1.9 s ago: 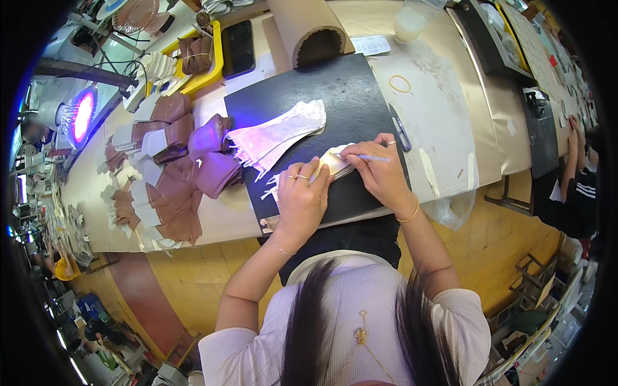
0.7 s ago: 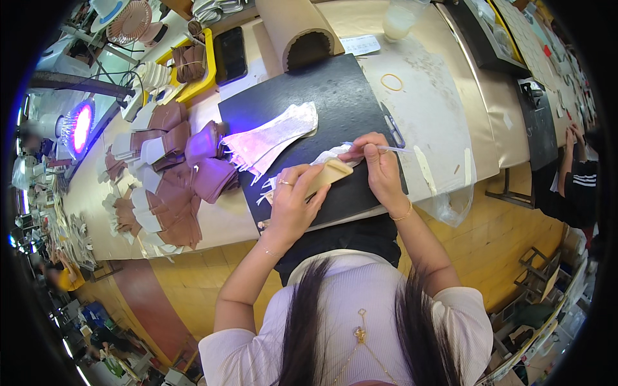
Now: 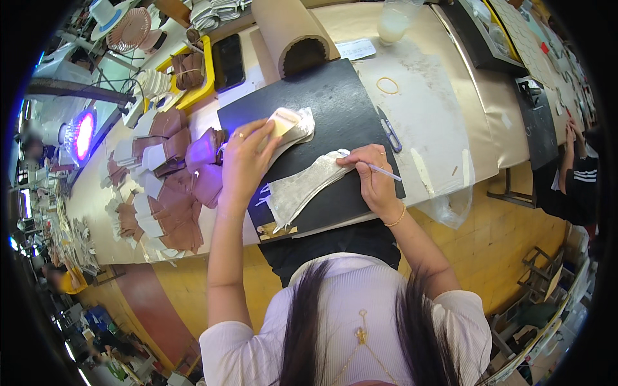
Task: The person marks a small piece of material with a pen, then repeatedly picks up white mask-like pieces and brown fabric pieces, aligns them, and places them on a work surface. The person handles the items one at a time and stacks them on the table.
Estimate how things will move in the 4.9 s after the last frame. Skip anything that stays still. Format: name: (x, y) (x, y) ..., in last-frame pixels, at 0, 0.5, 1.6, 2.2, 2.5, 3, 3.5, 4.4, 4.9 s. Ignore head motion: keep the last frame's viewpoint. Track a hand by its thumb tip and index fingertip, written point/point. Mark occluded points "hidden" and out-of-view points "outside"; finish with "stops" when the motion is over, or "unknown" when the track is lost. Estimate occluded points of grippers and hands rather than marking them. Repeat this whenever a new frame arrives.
light blue marking pen: (375, 168) (379, 164) (374, 166) (367, 172) (360, 175) (328, 181) (367, 161) (363, 162) (371, 170)
yellow slotted template: (276, 128) (318, 174) (321, 172) (267, 179) (242, 160) (263, 121) (285, 135) (325, 167) (325, 167)
white flared fabric piece: (303, 185) (303, 185) (303, 185) (310, 174) (302, 167) (275, 143) (268, 139) (262, 142) (262, 142)
left hand: (277, 139)/(269, 122) (319, 188)/(314, 177) (321, 186)/(318, 179) (270, 194)/(259, 183) (251, 184)/(236, 166) (265, 137)/(258, 125) (289, 153)/(284, 142) (323, 181)/(323, 173) (325, 180)/(323, 172)
right hand: (353, 160)/(349, 158) (359, 157)/(350, 155) (350, 162)/(350, 162) (347, 165)/(347, 158) (342, 169)/(344, 162) (316, 177)/(310, 167) (344, 152)/(339, 147) (345, 158)/(344, 158) (352, 166)/(351, 166)

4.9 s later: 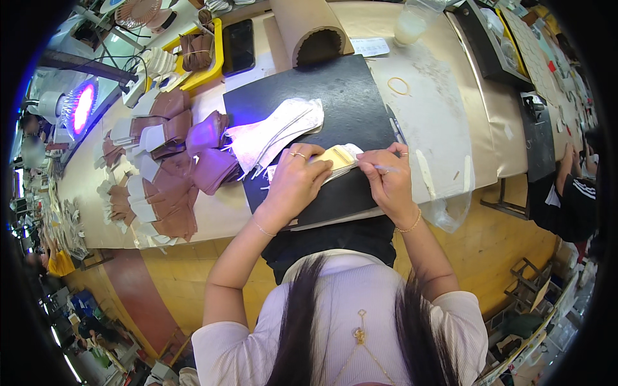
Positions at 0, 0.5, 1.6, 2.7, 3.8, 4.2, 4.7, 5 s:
light blue marking pen: (379, 167) (379, 168) (389, 162) (386, 171) (390, 160) (394, 154) (388, 156) (377, 161)
yellow slotted template: (330, 160) (274, 155) (334, 161) (336, 161) (338, 166) (343, 159) stops
white flared fabric piece: (313, 171) (256, 169) (268, 133) (268, 133) hidden hidden hidden hidden
left hand: (329, 173)/(328, 165) (273, 174)/(271, 159) (330, 177)/(331, 167) (334, 174)/(335, 165) (327, 179)/(327, 168) (341, 175)/(340, 163) stops
right hand: (359, 162)/(359, 162) (360, 159)/(359, 153) (375, 154)/(368, 146) (365, 161)/(365, 160) (379, 152)/(371, 149) (386, 147)/(373, 143) (373, 150)/(365, 150) (364, 154)/(359, 154)

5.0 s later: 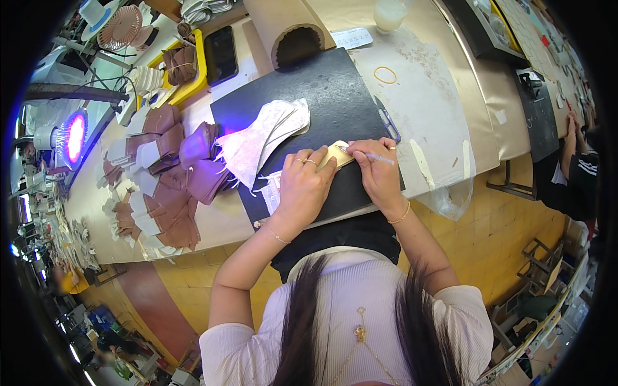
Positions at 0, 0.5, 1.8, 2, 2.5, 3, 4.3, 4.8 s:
light blue marking pen: (369, 155) (369, 155) (377, 158) (394, 161) (387, 155) (384, 158) (387, 162) (380, 158)
yellow slotted template: (334, 156) (334, 156) (336, 156) (336, 156) (326, 157) (328, 159) (307, 156) (329, 159)
white flared fabric piece: (310, 171) (310, 171) (310, 171) (310, 171) (310, 171) (311, 172) (253, 139) (253, 139)
left hand: (335, 170)/(333, 160) (335, 169)/(332, 160) (335, 170)/(333, 162) (333, 170)/(331, 161) (329, 173)/(325, 155) (327, 175)/(327, 155) (310, 172)/(302, 150) (331, 176)/(330, 162)
right hand: (354, 150)/(350, 150) (353, 151)/(350, 151) (362, 156)/(361, 154) (378, 153)/(371, 149) (376, 151)/(367, 140) (372, 153)/(360, 148) (376, 154)/(365, 147) (367, 151)/(359, 143)

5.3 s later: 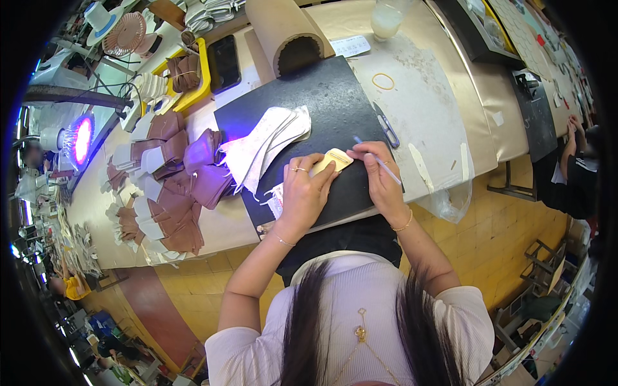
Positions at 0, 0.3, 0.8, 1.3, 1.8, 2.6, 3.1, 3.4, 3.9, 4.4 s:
light blue marking pen: (379, 161) (368, 164) (364, 164) (391, 158) (372, 152) (367, 178) (374, 164) (381, 161) (382, 157) (384, 142)
yellow slotted template: (330, 163) (328, 163) (328, 163) (339, 164) (346, 174) (269, 123) (321, 175) (323, 172) (330, 167) (340, 160)
white flared fabric piece: (310, 179) (310, 179) (310, 179) (310, 179) (310, 185) (265, 151) (253, 146) stops
left hand: (335, 177)/(334, 165) (335, 176)/(335, 165) (336, 177)/(335, 165) (339, 177)/(334, 166) (344, 189)/(336, 176) (272, 138)/(262, 132) (325, 187)/(321, 178) (325, 187)/(321, 179) (334, 180)/(329, 172) (347, 173)/(342, 168)
right hand: (362, 155)/(356, 150) (351, 162)/(347, 161) (349, 165)/(348, 162) (376, 151)/(370, 151) (364, 152)/(355, 148) (346, 168)/(338, 164) (361, 158)/(356, 150) (368, 153)/(361, 146) (372, 151)/(362, 144) (375, 136)/(366, 130)

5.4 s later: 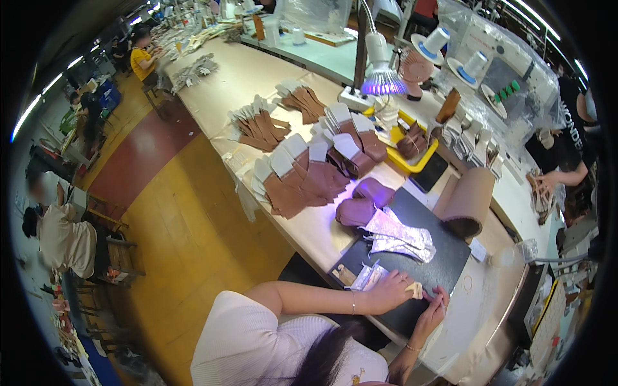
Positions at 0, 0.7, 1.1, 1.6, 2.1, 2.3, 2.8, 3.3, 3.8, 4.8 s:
light blue marking pen: (442, 301) (434, 305) (430, 303) (427, 311) (440, 314) (431, 302) (417, 306) (432, 308) (435, 308) (422, 302)
yellow slotted template: (413, 290) (407, 289) (404, 287) (406, 289) (404, 294) (403, 300) (409, 233) (401, 275) (403, 288) (401, 286)
white flared fabric piece: (382, 283) (382, 283) (382, 283) (382, 283) (382, 283) (386, 281) (386, 231) (393, 226) stops
left hand: (403, 299)/(406, 294) (398, 298)/(406, 292) (395, 297)/(407, 290) (398, 298)/(406, 290) (394, 301)/(400, 298) (392, 307)/(400, 302) (398, 246)/(408, 235) (391, 281)/(399, 275) (393, 296)/(401, 291) (394, 295)/(402, 291)
right hand: (441, 295)/(437, 288) (436, 300)/(428, 299) (425, 293)/(421, 292) (423, 301)/(423, 304) (437, 302)/(431, 298) (430, 296)/(423, 290) (412, 296)/(415, 290) (432, 300)/(430, 292) (436, 301)/(432, 292) (419, 293)/(416, 293)

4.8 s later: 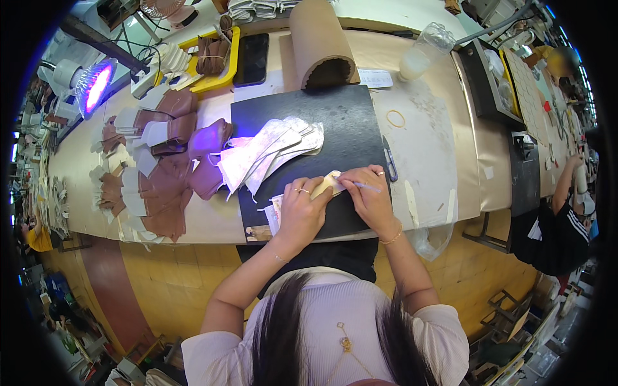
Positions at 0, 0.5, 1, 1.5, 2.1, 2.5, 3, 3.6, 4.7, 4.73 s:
light blue marking pen: (359, 184) (386, 182) (378, 182) (376, 179) (361, 187) (366, 187) (350, 182) (343, 189) (320, 212) (318, 207)
yellow slotted template: (325, 185) (332, 187) (321, 185) (316, 183) (314, 182) (315, 182) (316, 185) (257, 214) (110, 255) (111, 249)
white flared fabric piece: (309, 197) (309, 197) (309, 197) (309, 197) (316, 198) (316, 198) (309, 197) (260, 204) (130, 264) (141, 259)
left hand: (328, 200)/(330, 190) (330, 201)/(323, 194) (323, 196)/(313, 181) (320, 192)/(307, 174) (318, 192)/(305, 174) (319, 191)/(305, 173) (319, 195)/(307, 176) (268, 225)/(244, 203) (129, 282)/(98, 243) (123, 276)/(95, 242)
right hand: (346, 180)/(344, 182) (370, 175)/(363, 173) (366, 175)/(355, 169) (362, 171)/(355, 166) (349, 179)/(348, 168) (350, 179)/(347, 167) (339, 186)/(342, 180) (325, 186)/(326, 181) (300, 223)/(297, 217) (306, 217)/(303, 212)

